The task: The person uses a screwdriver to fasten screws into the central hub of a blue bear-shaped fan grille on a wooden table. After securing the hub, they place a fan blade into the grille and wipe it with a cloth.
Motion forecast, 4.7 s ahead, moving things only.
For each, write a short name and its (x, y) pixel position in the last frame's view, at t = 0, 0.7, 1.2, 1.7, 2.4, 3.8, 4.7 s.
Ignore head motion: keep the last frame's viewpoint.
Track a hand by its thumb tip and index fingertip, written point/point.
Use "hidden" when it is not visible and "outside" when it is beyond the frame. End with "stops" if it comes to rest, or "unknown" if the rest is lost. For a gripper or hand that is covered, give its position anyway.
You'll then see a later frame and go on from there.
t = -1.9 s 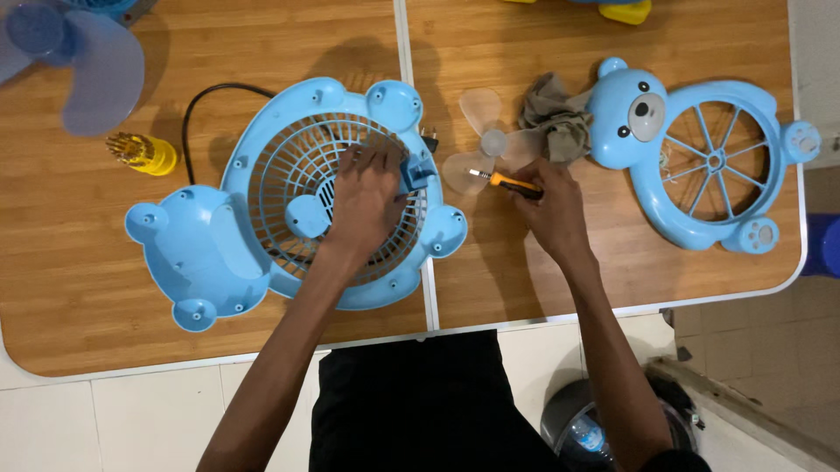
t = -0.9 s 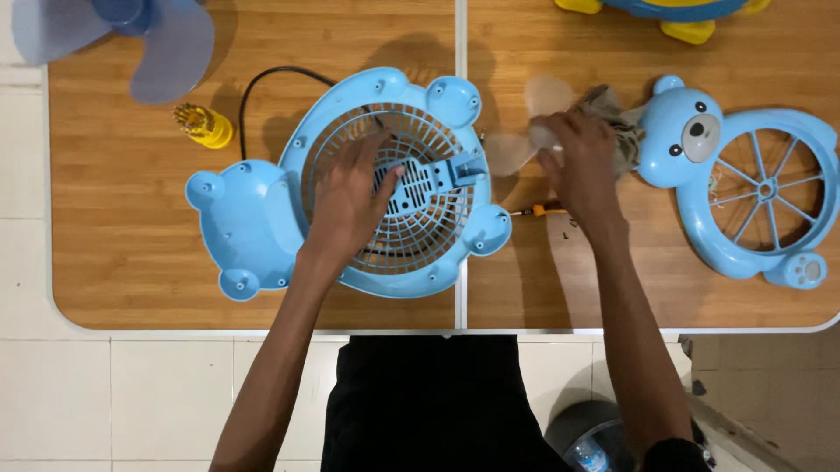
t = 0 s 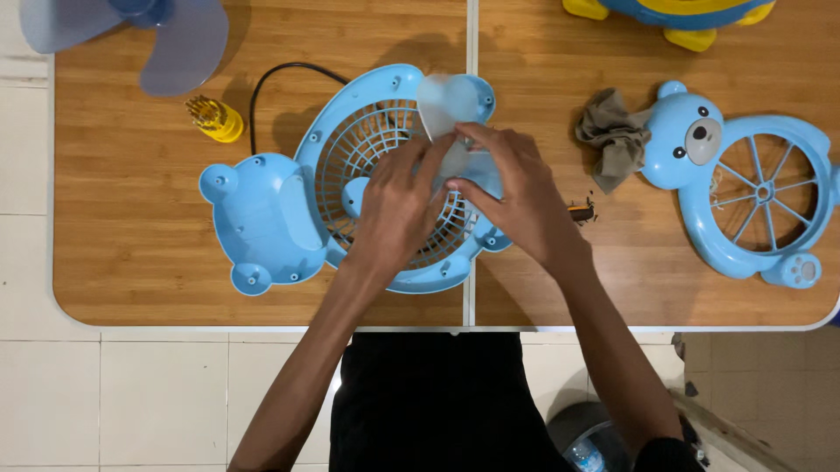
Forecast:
small translucent fan blade: (450, 147) (399, 182) (393, 187) (391, 187) (398, 194) (401, 184) (395, 187)
grey-brown cloth: (612, 134) (584, 143) (436, 154) (416, 154) (413, 157) (409, 146) (397, 158)
left hand: (448, 189)/(449, 131) (402, 205)/(399, 161) (394, 210)/(392, 168) (397, 207)/(384, 168) (410, 215)/(393, 175) (411, 206)/(397, 170) (404, 191)/(391, 165)
right hand: (455, 190)/(463, 131) (585, 139)/(588, 119) (440, 169)/(441, 146) (419, 175)/(429, 156) (420, 179)/(430, 160) (420, 170)/(412, 145) (398, 191)/(404, 151)

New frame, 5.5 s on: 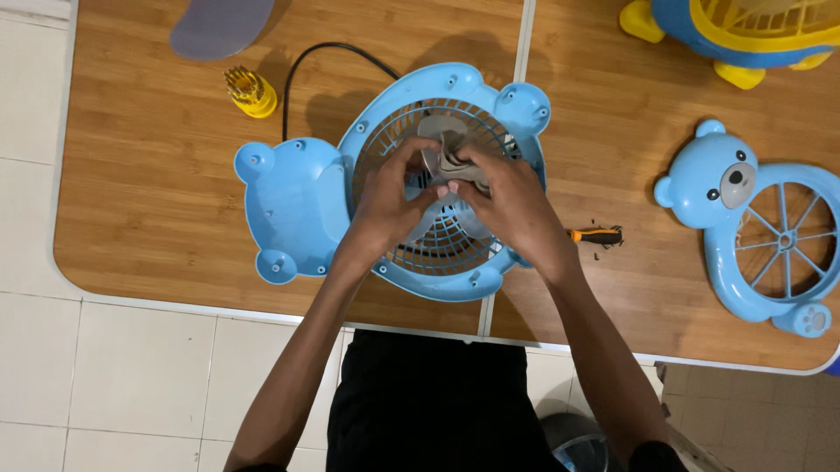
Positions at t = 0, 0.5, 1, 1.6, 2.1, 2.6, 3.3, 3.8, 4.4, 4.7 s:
small translucent fan blade: (446, 184) (446, 179) (449, 186) (451, 184) (448, 183) (446, 184) (453, 184) (454, 162) (465, 163) (458, 183)
grey-brown cloth: (462, 157) (465, 148) (474, 127) (466, 135) (464, 136) (464, 133) (446, 173) (427, 154) (423, 178) (428, 174)
left hand: (450, 190)/(437, 148) (448, 186)/(408, 120) (446, 187)/(441, 138) (449, 186)/(444, 135) (446, 184)/(440, 131) (446, 186)/(438, 131) (442, 209)/(444, 156) (408, 213)/(419, 156) (406, 211)/(414, 170) (410, 210)/(422, 185)
right hand: (451, 181)/(456, 152) (458, 172)/(460, 155) (468, 142)/(459, 121) (462, 156)/(456, 135) (465, 167)/(457, 148) (470, 144)/(458, 122) (448, 207)/(440, 172) (461, 208)/(437, 162) (435, 230)/(430, 180) (447, 209)/(438, 178)

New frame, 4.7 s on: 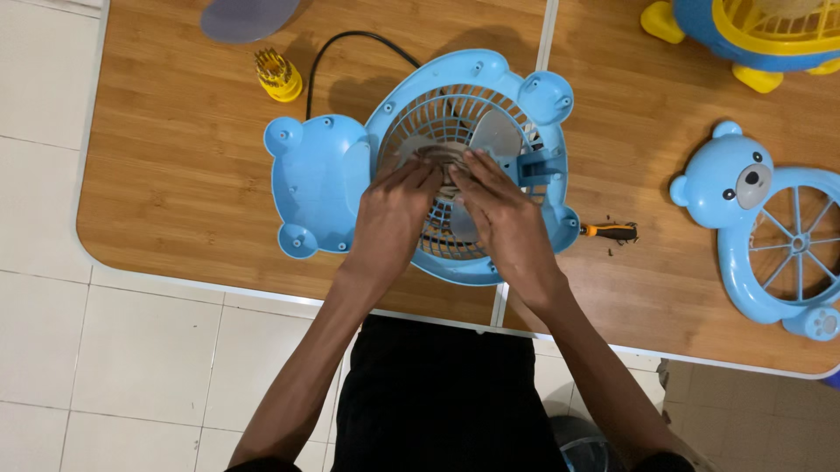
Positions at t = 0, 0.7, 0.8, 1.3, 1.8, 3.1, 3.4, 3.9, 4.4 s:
grey-brown cloth: (444, 163) (495, 158) (490, 162) (487, 151) (501, 178) (482, 157) (498, 161) (470, 136) (438, 164)
left hand: (424, 198)/(437, 174) (467, 196)/(469, 144) (472, 197)/(468, 151) (473, 197)/(465, 154) (474, 198)/(456, 145) (468, 188)/(453, 161) (472, 188)/(452, 157) (460, 197)/(450, 165) (459, 205)/(442, 169)
right hand: (461, 198)/(453, 166) (525, 165)/(517, 146) (508, 166)/(500, 151) (492, 160)/(497, 130) (506, 190)/(489, 173) (499, 177)/(496, 147) (490, 197)/(490, 182) (485, 170)/(486, 149) (464, 197)/(459, 169)

